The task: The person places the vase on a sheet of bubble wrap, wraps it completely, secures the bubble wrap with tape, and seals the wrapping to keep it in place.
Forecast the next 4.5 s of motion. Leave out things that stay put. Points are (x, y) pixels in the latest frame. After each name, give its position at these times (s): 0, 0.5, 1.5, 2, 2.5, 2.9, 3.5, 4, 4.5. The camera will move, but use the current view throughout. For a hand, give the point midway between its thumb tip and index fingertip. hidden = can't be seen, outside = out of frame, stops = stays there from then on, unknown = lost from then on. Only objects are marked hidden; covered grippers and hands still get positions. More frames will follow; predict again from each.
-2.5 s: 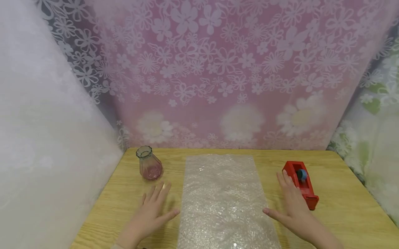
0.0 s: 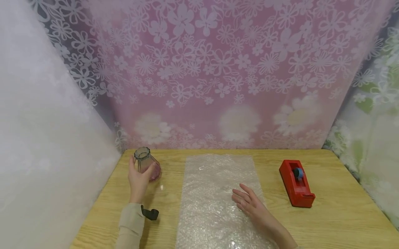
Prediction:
pink and blue-grey glass vase: (147, 165) (148, 165) (162, 165) (187, 179) (215, 196) (235, 203) (238, 205) (230, 207) (227, 217)
left hand: (147, 158) (152, 157) (166, 152) (193, 166) (223, 184) (242, 190) (240, 191) (225, 196) (214, 214)
right hand: (244, 191) (246, 194) (247, 195) (246, 196) (246, 198) (246, 204) (248, 202) (246, 202) (240, 211)

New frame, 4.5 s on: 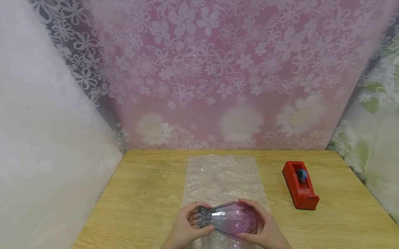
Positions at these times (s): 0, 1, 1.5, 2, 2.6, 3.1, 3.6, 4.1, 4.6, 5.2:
pink and blue-grey glass vase: (229, 219) (227, 226) stops
left hand: (216, 216) (215, 224) (215, 225) (215, 225) (214, 227) (214, 226) (230, 230) (251, 236) (252, 236) (250, 233)
right hand: (243, 213) (242, 220) (243, 219) (243, 221) (242, 221) (241, 221) (242, 221) (244, 221) stops

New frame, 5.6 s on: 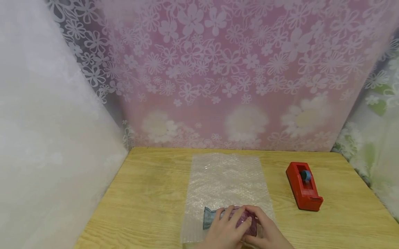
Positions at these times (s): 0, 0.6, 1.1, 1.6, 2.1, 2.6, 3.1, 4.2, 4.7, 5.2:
right hand: (246, 219) (245, 222) (245, 223) (251, 229) (250, 238) (252, 237) (253, 238) (252, 236) stops

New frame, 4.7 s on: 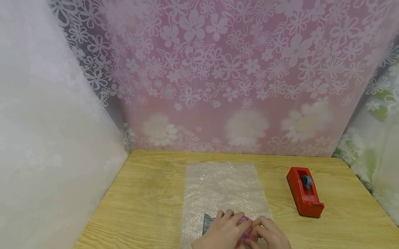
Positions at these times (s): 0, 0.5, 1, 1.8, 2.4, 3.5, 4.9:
left hand: (256, 235) (257, 235) (257, 236) (250, 232) (248, 230) stops
right hand: (252, 240) (251, 241) (251, 241) (250, 237) (244, 235) (239, 238) (242, 234)

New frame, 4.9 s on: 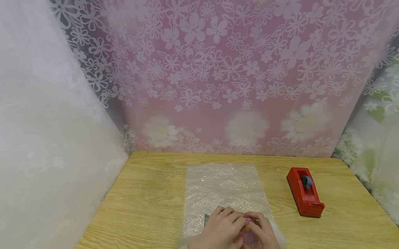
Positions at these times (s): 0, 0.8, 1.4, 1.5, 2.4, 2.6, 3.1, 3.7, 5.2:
pink and blue-grey glass vase: (232, 230) (234, 221) (233, 218) (233, 218) (233, 220) (233, 221) (232, 233) stops
clear bubble wrap sheet: (226, 207) (227, 203) (228, 203) (228, 203) (228, 203) (227, 205) (231, 214) (230, 217) (228, 218)
left hand: (248, 228) (251, 232) (255, 229) (254, 230) (258, 234) (259, 234) (260, 240) stops
right hand: (243, 234) (246, 225) (244, 221) (243, 220) (245, 219) (244, 219) (243, 224) (246, 227) (249, 221)

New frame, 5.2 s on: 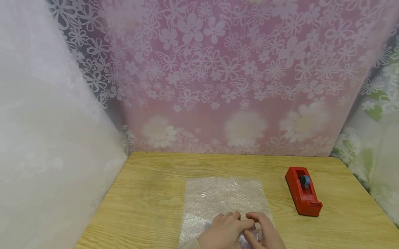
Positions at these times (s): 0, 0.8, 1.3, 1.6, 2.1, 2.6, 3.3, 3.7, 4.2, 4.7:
left hand: (259, 242) (255, 241) (255, 239) (255, 240) (255, 239) (253, 240) (248, 234) (248, 231) (250, 232) (248, 223)
right hand: (247, 221) (245, 244) (250, 228) (252, 232) (247, 227) (247, 226) (244, 222) (244, 220) (246, 220) (247, 218)

